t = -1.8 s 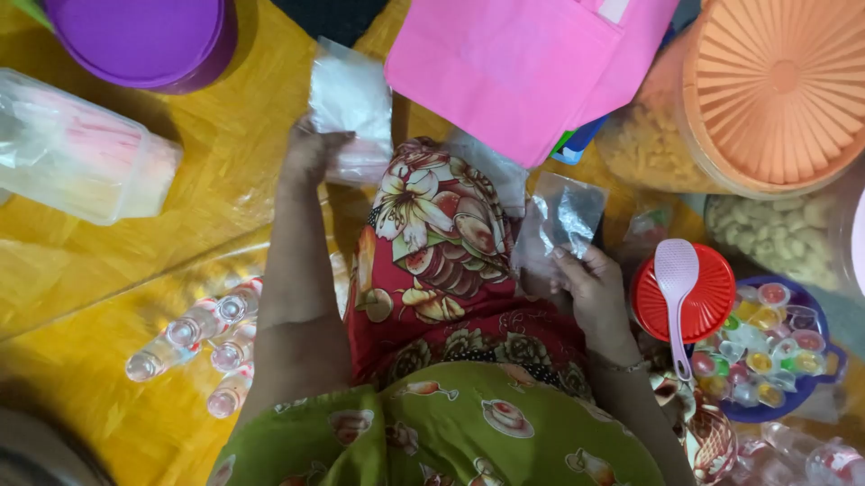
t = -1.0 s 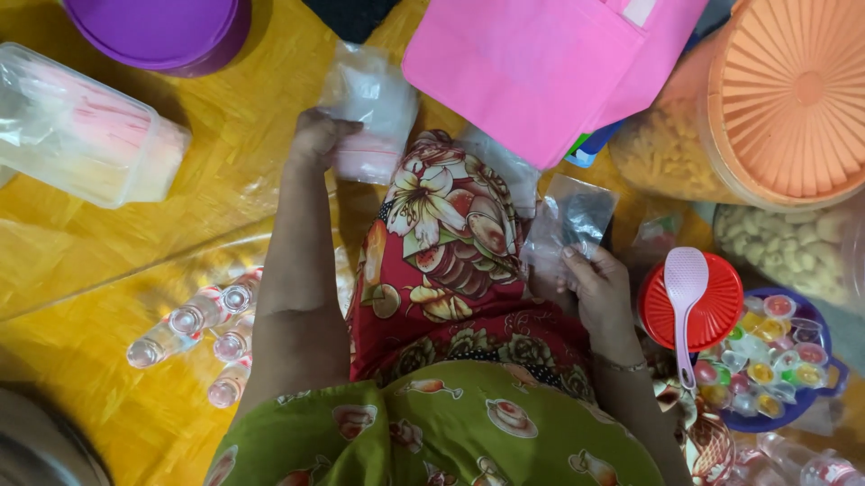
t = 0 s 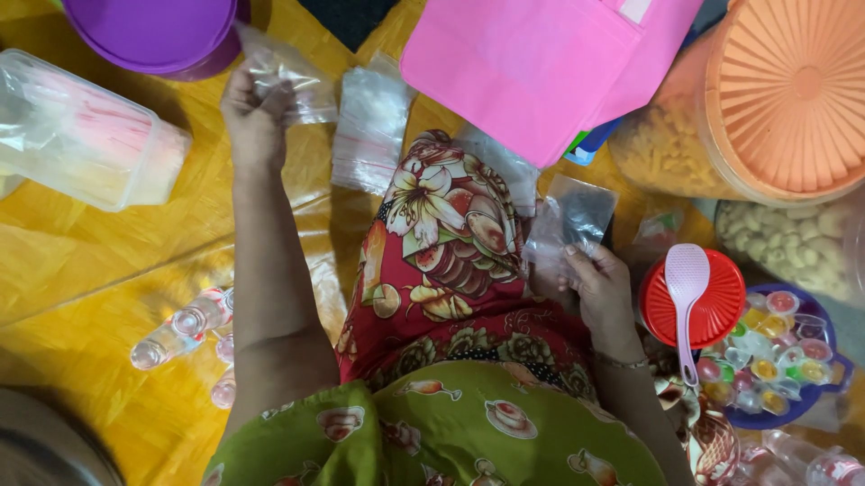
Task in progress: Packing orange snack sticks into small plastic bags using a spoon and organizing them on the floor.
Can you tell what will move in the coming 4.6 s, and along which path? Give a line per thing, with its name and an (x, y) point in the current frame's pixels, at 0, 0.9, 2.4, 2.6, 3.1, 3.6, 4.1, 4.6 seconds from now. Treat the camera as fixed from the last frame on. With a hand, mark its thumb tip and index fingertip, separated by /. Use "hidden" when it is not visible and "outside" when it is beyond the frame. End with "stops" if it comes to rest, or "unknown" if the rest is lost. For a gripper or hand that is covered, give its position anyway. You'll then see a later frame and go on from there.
single clear zip bag: (570, 229) (612, 221) (799, 285) (836, 304) hidden hidden hidden hidden
loose bundle of clear zip bags: (506, 166) (520, 184) (631, 207) (645, 220) (544, 255) (377, 151) (374, 115) (364, 128)
left hand: (293, 87)/(271, 61) (500, 168)/(475, 151) (601, 226)/(610, 197) (604, 242)/(622, 200) (546, 285)/(555, 237) (370, 162)/(357, 138) (346, 143)/(336, 128) (358, 133)/(307, 116)
right hand: (567, 248)/(565, 249) (599, 254)/(600, 246) (738, 321)/(756, 310) (779, 349)/(809, 334) (566, 264)/(589, 243) (528, 231)/(540, 196) (523, 239)/(521, 229) (524, 242)/(519, 234)

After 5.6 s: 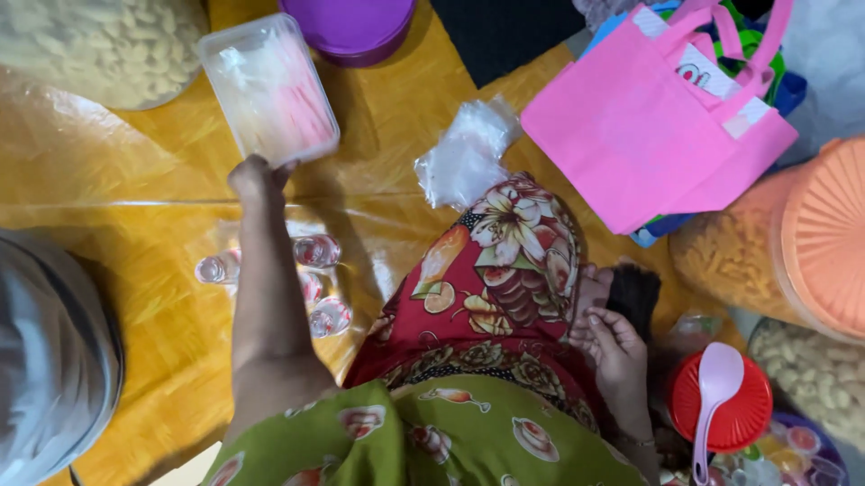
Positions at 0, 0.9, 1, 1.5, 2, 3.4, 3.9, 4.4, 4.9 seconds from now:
clear rectangular plastic box of bags: (269, 92) (434, 78) (406, 86) (393, 137) stops
clear zip bag with pink seal: hidden hidden hidden hidden hidden (367, 160) (602, 263) (634, 319) (665, 338)
left hand: (295, 162)/(265, 177) (361, 96)/(361, 85) (328, 101)/(330, 93) (335, 139)/(306, 117) (384, 163)/(374, 159) (359, 147)/(370, 134) (574, 233)/(599, 226) (652, 321)/(664, 295) (665, 300)/(660, 297)
right hand: (594, 320)/(590, 311) (610, 341)/(606, 331) (610, 343)/(606, 333) (609, 343)/(604, 334) (620, 355)/(615, 345) (625, 353)/(619, 345) (653, 365)/(650, 344) (628, 369)/(631, 362) (681, 377)/(690, 367)

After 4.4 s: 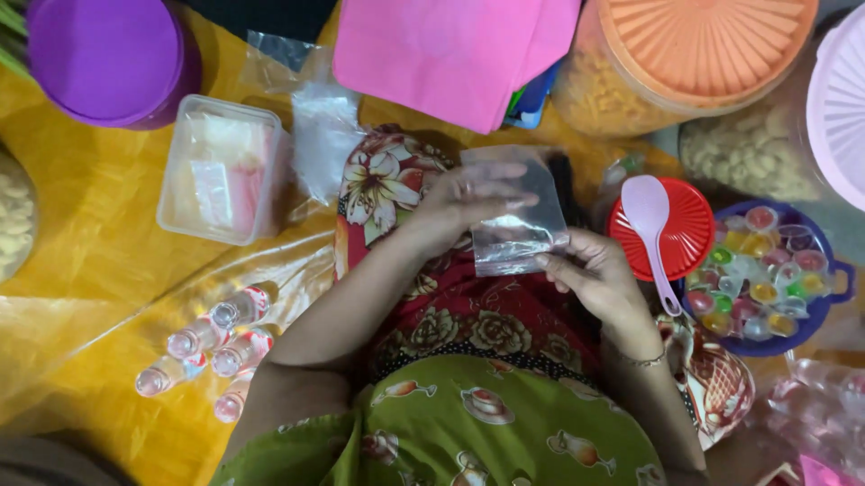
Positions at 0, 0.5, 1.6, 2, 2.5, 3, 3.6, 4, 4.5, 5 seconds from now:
clear zip bag with pink seal: (514, 212) (560, 210) (596, 268) (601, 230) (600, 235) (607, 225) (602, 228) (590, 238) (592, 221) (531, 187)
round orange ribbed lid: (707, 24) (707, 24) (707, 24) (707, 24) (707, 24) (707, 24) (707, 24) (707, 24) (707, 24) (699, 8)
left hand: (516, 207)/(522, 175) (534, 178)/(533, 176) (605, 264)/(600, 244) (590, 226)/(590, 217) (602, 276)/(619, 211) (605, 262)/(603, 195) (576, 275)/(574, 224) (578, 229)/(549, 239) (592, 283)/(619, 196) (556, 194)/(557, 153)
right hand: (541, 259)/(540, 250) (595, 237)/(600, 223) (595, 234)/(601, 262) (620, 255)/(617, 254) (612, 242)/(621, 224) (605, 222)/(602, 237) (648, 230)/(633, 251) (645, 242)/(636, 252) (571, 238)/(585, 241) (630, 109)/(671, 71)

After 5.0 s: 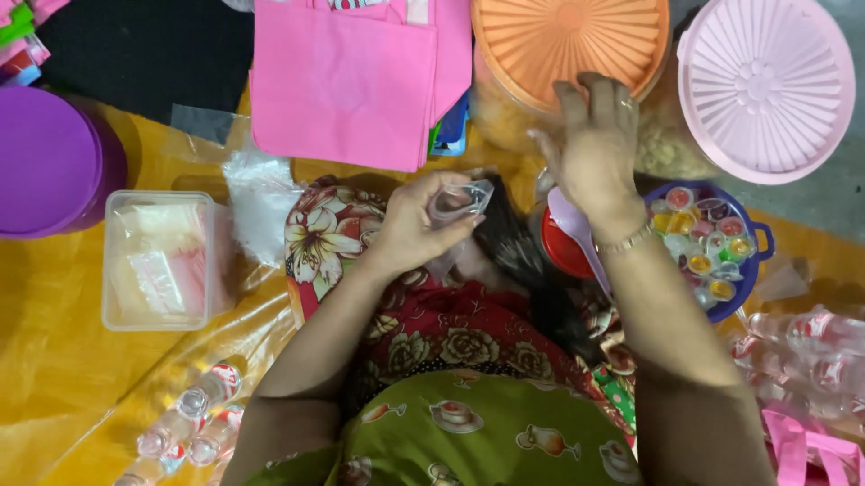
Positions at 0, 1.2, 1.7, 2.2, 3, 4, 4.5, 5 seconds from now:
clear zip bag with pink seal: (457, 220) (305, 197) (418, 201) (470, 163) (494, 123) (522, 103) (537, 101) (539, 95)
round orange ribbed lid: (570, 32) (456, 239) (464, 234) stops
light pink plastic spoon: (573, 223) (573, 223) (575, 221) (679, 75) (621, 90) (596, 73) (609, 56) (652, 20)
left hand: (481, 222)/(473, 185) (306, 180)/(273, 145) (435, 184)/(420, 144) (494, 158)/(488, 120) (529, 94)/(517, 73) (559, 72)/(548, 59) (581, 72)/(571, 39) (582, 74)/(582, 35)
right hand: (532, 131)/(558, 93) (480, 310)/(483, 296) (589, 275)/(598, 253) (708, 119)/(702, 117) (645, 112)/(647, 110) (614, 81)/(611, 99) (623, 70)/(613, 73) (682, 55)/(671, 45)

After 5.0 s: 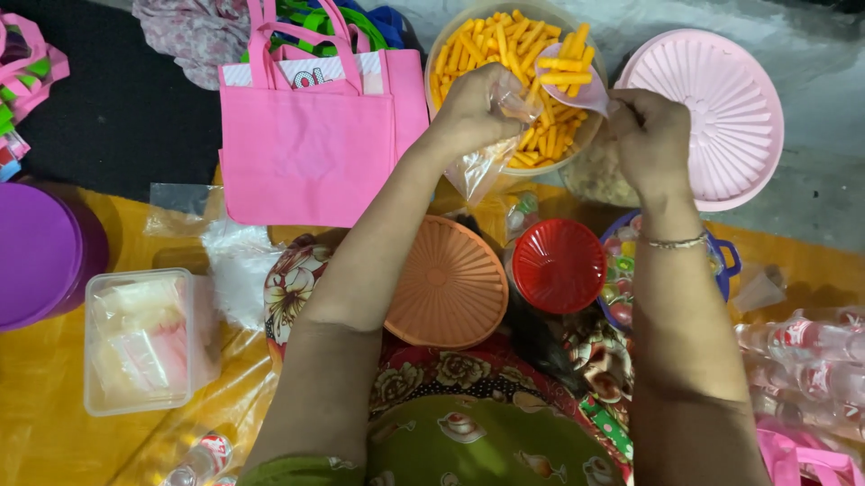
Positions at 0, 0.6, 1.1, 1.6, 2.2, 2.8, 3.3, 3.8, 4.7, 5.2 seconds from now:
clear zip bag with pink seal: (489, 151) (508, 140) (527, 106) (548, 103) (573, 82) (565, 103) (565, 116) (547, 113) (555, 135) (449, 124)
light pink plastic spoon: (577, 84) (577, 102) (603, 24) outside outside (626, 10) (628, 19) (610, 27) (538, 75) (586, 58)
spoonful of orange snack sticks: (566, 63) (551, 90) (545, 75) (553, 89) (569, 90) (561, 110) (566, 130) (545, 117) (540, 150) (437, 175)
left hand: (526, 130)/(521, 95) (548, 128)/(528, 96) (565, 81)/(551, 42) (582, 77)/(579, 18) (524, 114)/(528, 101) (526, 113)/(520, 103) (517, 111)/(508, 123) (505, 112)/(509, 114) (568, 201)/(552, 58) (455, 134)/(440, 91)
right hand: (614, 105)/(604, 97) (611, 93)/(602, 91) (640, 34)/(655, 48) (602, 47)/(643, 14) (641, 19)/(636, 17) (644, 46)/(646, 56) (640, 51)/(645, 67) (625, 57)/(638, 66) (574, 116)/(577, 120) (628, 93)/(621, 90)

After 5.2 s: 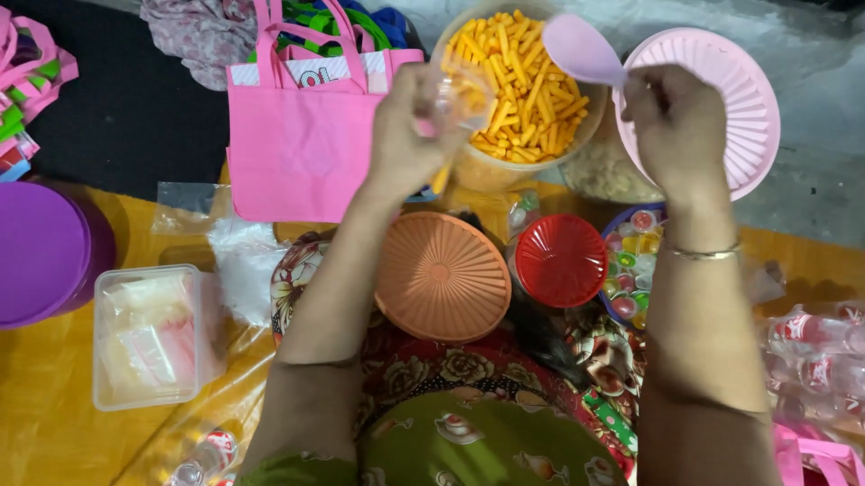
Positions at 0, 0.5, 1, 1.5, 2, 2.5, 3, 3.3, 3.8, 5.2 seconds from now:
clear zip bag with pink seal: (456, 119) (459, 132) (495, 138) (513, 140) (488, 118) (488, 116) (519, 101) (516, 104) (532, 96) (558, 78)
light pink plastic spoon: (588, 54) (565, 122) (538, 124) (546, 119) (554, 112) (582, 84) (607, 54) (593, 65) (585, 55) (603, 13)
spoonful of orange snack sticks: (443, 169) (436, 173) (475, 181) (490, 177) (464, 164) (459, 156) (496, 135) (491, 135) (506, 133) (560, 100)
spoonful of orange snack sticks: hidden hidden hidden hidden (551, 88) (581, 69) (595, 38) (580, 55) (564, 59) (572, 41)
left hand: (461, 129)/(447, 86) (474, 138)/(471, 116) (521, 152)/(502, 122) (532, 147)/(534, 117) (517, 127)/(504, 91) (510, 128)/(502, 88) (547, 105)/(536, 71) (543, 107)/(532, 73) (552, 108)/(543, 68) (547, 87)/(527, 25)
right hand: (629, 87)/(623, 85) (584, 152)/(586, 145) (549, 140)/(551, 135) (548, 125)/(552, 135) (573, 130)/(574, 118) (629, 115)/(622, 96) (665, 70)/(654, 51) (650, 77)/(634, 59) (648, 45)/(630, 28) (607, 32)/(615, 30)

